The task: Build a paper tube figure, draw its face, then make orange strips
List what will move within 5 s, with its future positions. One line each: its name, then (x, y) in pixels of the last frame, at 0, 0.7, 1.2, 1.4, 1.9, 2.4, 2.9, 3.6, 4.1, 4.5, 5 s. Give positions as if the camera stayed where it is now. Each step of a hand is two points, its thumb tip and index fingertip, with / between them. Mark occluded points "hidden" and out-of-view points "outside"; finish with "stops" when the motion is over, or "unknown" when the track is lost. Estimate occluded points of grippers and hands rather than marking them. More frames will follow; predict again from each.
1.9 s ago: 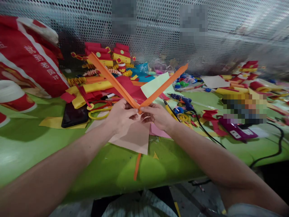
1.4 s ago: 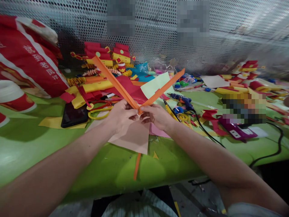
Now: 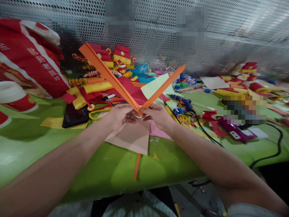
left hand: (137, 108)/(139, 112) (141, 110)/(141, 116) (144, 111)/(141, 116) (142, 109)/(139, 115) (139, 112)/(139, 117) (142, 114)/(141, 117) (139, 111)/(139, 113) (139, 106)/(137, 108) (140, 103)/(138, 108) (142, 105)/(140, 106) (146, 108)/(144, 109)
right hand: (140, 111)/(140, 112) (141, 114)/(141, 116) (138, 113)/(139, 116) (138, 112)/(139, 116) (137, 114)/(138, 118) (138, 116)/(139, 116) (143, 109)/(141, 108) (141, 112)/(135, 105) (140, 113)/(135, 103) (145, 105)/(139, 103) (143, 104)/(143, 109)

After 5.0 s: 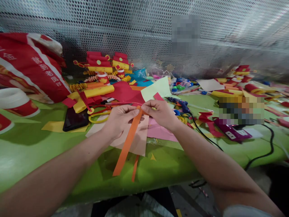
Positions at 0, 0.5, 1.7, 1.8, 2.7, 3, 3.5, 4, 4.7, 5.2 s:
interfolded orange paper strips: (140, 110) (136, 110) (137, 111) (138, 112) (138, 116) (139, 115) (140, 111) (138, 112) (138, 114) (136, 110)
left hand: (143, 110)/(141, 112) (139, 109)/(136, 112) (140, 112)/(139, 115) (140, 113)/(139, 116) (139, 118)/(140, 120) (141, 120)/(142, 118) (143, 109)/(141, 113) (142, 108)/(142, 115) (141, 113)/(141, 117) (136, 108)/(136, 111)
right hand: (140, 107)/(140, 112) (142, 107)/(139, 109) (142, 111)/(140, 115) (142, 110)/(141, 115) (137, 115)/(140, 119) (138, 113)/(142, 116) (142, 108)/(142, 115) (138, 111)/(141, 116) (137, 114)/(143, 121) (140, 115)/(137, 116)

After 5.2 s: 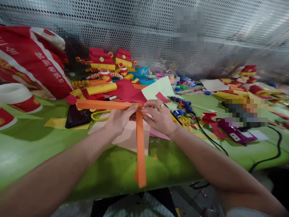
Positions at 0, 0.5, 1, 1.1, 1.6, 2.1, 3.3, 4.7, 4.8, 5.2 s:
left hand: (140, 106)/(140, 110) (141, 107)/(143, 113) (144, 108)/(144, 113) (146, 110)/(144, 112) (143, 115)/(144, 117) (142, 111)/(142, 109) (144, 110)/(143, 114) (139, 108)/(138, 113) (139, 108)/(137, 112) (142, 105)/(137, 112)
right hand: (143, 113)/(140, 115) (141, 109)/(145, 112) (141, 108)/(146, 111) (141, 108)/(147, 110) (140, 109)/(143, 111) (141, 109)/(141, 111) (141, 111)/(142, 112) (144, 114)/(137, 111) (143, 115)/(136, 109) (143, 115)/(136, 107)

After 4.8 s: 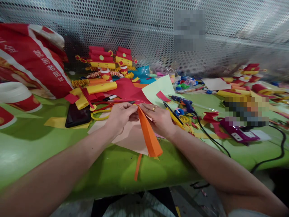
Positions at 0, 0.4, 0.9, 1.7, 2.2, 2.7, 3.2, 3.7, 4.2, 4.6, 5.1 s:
interfolded orange paper strips: (139, 109) (138, 109) (141, 110) (143, 111) (144, 114) (144, 115) (144, 111) (144, 110) (149, 117) (147, 127) (146, 121)
left hand: (139, 107)/(137, 111) (142, 104)/(137, 111) (144, 109)/(142, 111) (144, 110)/(142, 113) (149, 115)/(147, 117) (147, 116)/(148, 116) (147, 110)/(145, 112) (144, 108)/(147, 113) (134, 101)/(142, 112) (150, 131)/(146, 132) (151, 124)/(147, 127)
right hand: (143, 115)/(136, 108) (143, 114)/(137, 107) (143, 109)/(141, 112) (151, 109)/(149, 107) (147, 113)/(143, 113) (144, 114)/(144, 116) (144, 110)/(145, 113) (144, 109)/(150, 117) (147, 117)/(154, 121) (144, 128)/(152, 131) (144, 119)/(150, 125)

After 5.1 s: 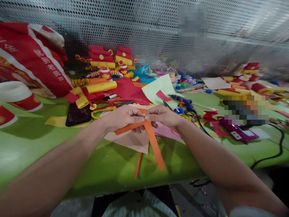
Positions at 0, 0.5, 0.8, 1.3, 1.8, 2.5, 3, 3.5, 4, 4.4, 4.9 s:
interfolded orange paper strips: (145, 119) (143, 110) (143, 112) (144, 111) (143, 109) (142, 109) (141, 109) (140, 106) (140, 107) (141, 106) (142, 106)
left hand: (151, 123)/(147, 125) (144, 111)/(142, 114) (145, 113)/(145, 114) (145, 115)/(147, 115) (146, 110)/(144, 116) (143, 106)/(141, 116) (143, 107)/(143, 114) (142, 105)/(139, 105) (142, 105)/(140, 107) (142, 104)/(144, 106) (142, 103)/(144, 107)
right hand: (144, 118)/(149, 124) (146, 116)/(144, 111) (143, 111)/(145, 111) (143, 108)/(148, 107) (141, 108)/(146, 107) (142, 108)/(146, 108) (142, 107)/(146, 120) (146, 108)/(143, 105) (143, 108)/(144, 112) (142, 104)/(146, 108) (143, 104)/(147, 107)

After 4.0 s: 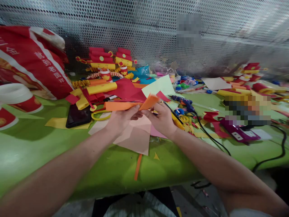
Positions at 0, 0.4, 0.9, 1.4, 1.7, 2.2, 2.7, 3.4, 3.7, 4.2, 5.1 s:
left hand: (142, 106)/(140, 109) (142, 105)/(144, 107) (143, 105)/(144, 108) (145, 109)/(144, 109) (145, 111)/(145, 112) (145, 111)/(145, 113) (145, 111)/(146, 114) (144, 110)/(145, 112) (136, 106)/(143, 112) (145, 106)/(139, 112) (144, 109)/(136, 113)
right hand: (143, 110)/(144, 113) (142, 106)/(146, 110) (143, 106)/(147, 108) (143, 105)/(145, 103) (145, 103)/(147, 106) (141, 105)/(143, 108) (141, 105)/(143, 112) (142, 105)/(144, 112) (144, 104)/(147, 112) (141, 111)/(145, 115) (145, 112)/(143, 117)

